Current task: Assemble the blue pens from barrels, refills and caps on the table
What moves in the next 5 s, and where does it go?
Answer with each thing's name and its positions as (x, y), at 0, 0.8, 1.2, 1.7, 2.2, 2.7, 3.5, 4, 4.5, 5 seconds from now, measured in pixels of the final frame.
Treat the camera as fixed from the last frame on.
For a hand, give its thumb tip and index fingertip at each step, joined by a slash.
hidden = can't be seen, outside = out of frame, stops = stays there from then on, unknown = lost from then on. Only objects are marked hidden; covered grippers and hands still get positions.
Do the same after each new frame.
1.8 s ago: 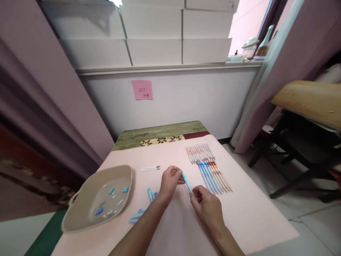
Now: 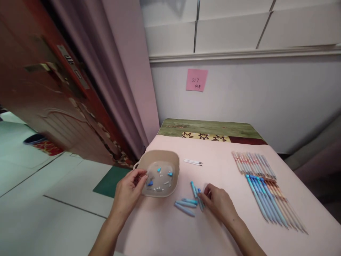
small dark blue pen cap: (151, 183) (157, 175) (160, 171) (174, 178) (179, 180) (177, 182) hidden hidden hidden (150, 185)
long light blue pen barrel: (200, 201) (200, 201) (200, 201) (204, 194) (223, 200) (227, 201) (214, 201) (209, 199) (207, 202) (213, 194)
left hand: (147, 176)/(146, 174) (149, 187)/(153, 185) (161, 173)/(162, 172) (173, 177)/(172, 175) (179, 181)/(178, 177) (179, 182)/(176, 179) (143, 167)/(142, 169) (153, 185)/(156, 187) (150, 183)/(153, 183) (155, 172)/(157, 173)
right hand: (202, 194)/(206, 198) (244, 145)/(246, 137) (204, 195)/(204, 198) (206, 200)/(207, 203) (217, 203)/(214, 200) (221, 203)/(220, 201) (213, 201)/(208, 195) (208, 198)/(205, 195) (207, 200)/(203, 199) (211, 191)/(205, 187)

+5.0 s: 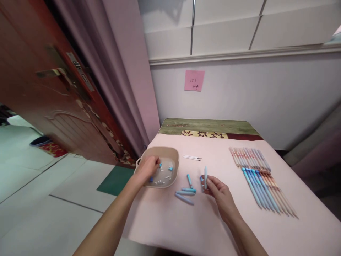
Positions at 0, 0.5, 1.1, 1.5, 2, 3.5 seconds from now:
long light blue pen barrel: (206, 178) (201, 165) (215, 157) (216, 154) (210, 159) (203, 163)
thin white pen refill: (192, 159) (192, 159) (192, 159) (195, 157) (198, 154) hidden
left hand: (156, 166)/(158, 167) (145, 167)/(148, 167) (176, 156)/(178, 158) (194, 156)/(197, 158) (190, 152)/(194, 154) (152, 152)/(153, 149)
right hand: (207, 179)/(201, 178) (201, 167)/(201, 166) (215, 160)/(215, 159) (216, 158)/(216, 158) (214, 160)/(210, 159) (203, 168)/(201, 166)

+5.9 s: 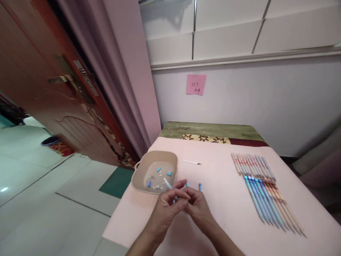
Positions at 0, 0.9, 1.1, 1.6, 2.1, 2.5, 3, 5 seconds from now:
long light blue pen barrel: (169, 187) (128, 189) (124, 189) (136, 187) (146, 192) (147, 195) (158, 193) (136, 169)
short blue upper pen barrel: (187, 197) (187, 197) (187, 197) (187, 197) (183, 198) (185, 190) (190, 193) (158, 171)
small white pen plunger: hidden (144, 184) (141, 184) (153, 188) (163, 191) hidden hidden hidden
left hand: (186, 199)/(187, 198) (147, 187)/(146, 184) (143, 187)/(142, 184) (153, 190)/(153, 186) (163, 194)/(163, 190) (165, 196)/(166, 194) (178, 199)/(178, 195) (151, 176)/(151, 172)
right hand: (177, 200)/(177, 200) (181, 173)/(179, 174) (169, 169)/(167, 171) (195, 184)/(193, 186) (188, 200)/(186, 202) (186, 194)/(186, 196) (192, 195)/(189, 188) (161, 177)/(160, 175)

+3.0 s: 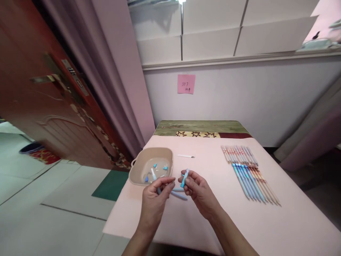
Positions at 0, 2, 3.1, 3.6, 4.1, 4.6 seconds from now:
long light blue pen barrel: (156, 180) (133, 164) (146, 172) (150, 170) (147, 174) (138, 171)
short blue upper pen barrel: (184, 178) (154, 166) (175, 173) (170, 179) (166, 178) (155, 172)
small white pen plunger: hidden hidden (165, 171) (166, 178) hidden hidden
left hand: (174, 183)/(174, 180) (148, 169)/(148, 165) (163, 172)/(162, 172) (167, 177)/(166, 180) (162, 178)/(165, 176) (156, 175)/(155, 174)
right hand: (186, 178)/(183, 174) (157, 171)/(157, 169) (175, 174)/(174, 175) (170, 181)/(167, 181) (164, 176)/(165, 174) (152, 172)/(156, 168)

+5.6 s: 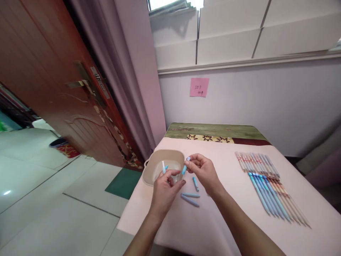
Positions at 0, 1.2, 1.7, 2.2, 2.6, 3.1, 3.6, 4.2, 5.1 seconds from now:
long light blue pen barrel: (164, 169) (169, 170) (162, 167) (155, 168) (158, 164) (167, 159) (174, 161) (165, 163) (163, 162)
short blue upper pen barrel: (186, 166) (190, 168) (180, 172) (174, 171) (172, 168) (179, 164) (186, 166) (172, 170) (181, 167)
thin white pen refill: (198, 160) (198, 160) (198, 160) (198, 160) (198, 160) (194, 160) (199, 155) (178, 162) (204, 165)
left hand: (184, 180)/(180, 173) (191, 179)/(190, 178) (181, 174)/(180, 170) (173, 173)/(172, 170) (174, 168)/(172, 167) (181, 165)/(180, 164) (187, 167)/(187, 166) (175, 168)/(177, 166) (180, 165)/(178, 165)
right hand: (185, 163)/(188, 161) (190, 162)/(191, 165) (182, 168)/(182, 169) (189, 164)/(189, 164) (195, 174)/(195, 176) (201, 162)/(200, 162) (194, 160)/(193, 160) (177, 164)/(177, 167) (185, 165)/(183, 166)

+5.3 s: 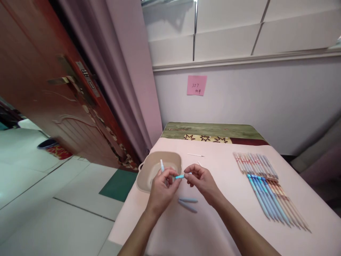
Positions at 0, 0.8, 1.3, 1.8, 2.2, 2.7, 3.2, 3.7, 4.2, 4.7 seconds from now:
long light blue pen barrel: (163, 169) (152, 185) (164, 187) (171, 181) (137, 188) (123, 193) (132, 185) (139, 184) (153, 182) (163, 182)
short blue upper pen barrel: (180, 177) (170, 188) (181, 195) (188, 187) (153, 181) (140, 185) (148, 180) (155, 180) (169, 183) (179, 187)
left hand: (180, 178)/(179, 177) (171, 191)/(170, 187) (182, 197)/(183, 193) (193, 190)/(190, 187) (159, 185)/(154, 182) (144, 188)/(140, 184) (150, 184)/(149, 180) (157, 184)/(156, 180) (170, 187)/(171, 183) (180, 190)/(182, 185)
right hand: (184, 175)/(186, 175) (193, 181)/(192, 184) (187, 193)/(188, 198) (201, 168)/(203, 175) (191, 164)/(191, 167) (167, 174)/(166, 174) (173, 178)/(172, 174) (172, 182)/(170, 176) (173, 174)/(173, 173) (184, 180)/(179, 187)

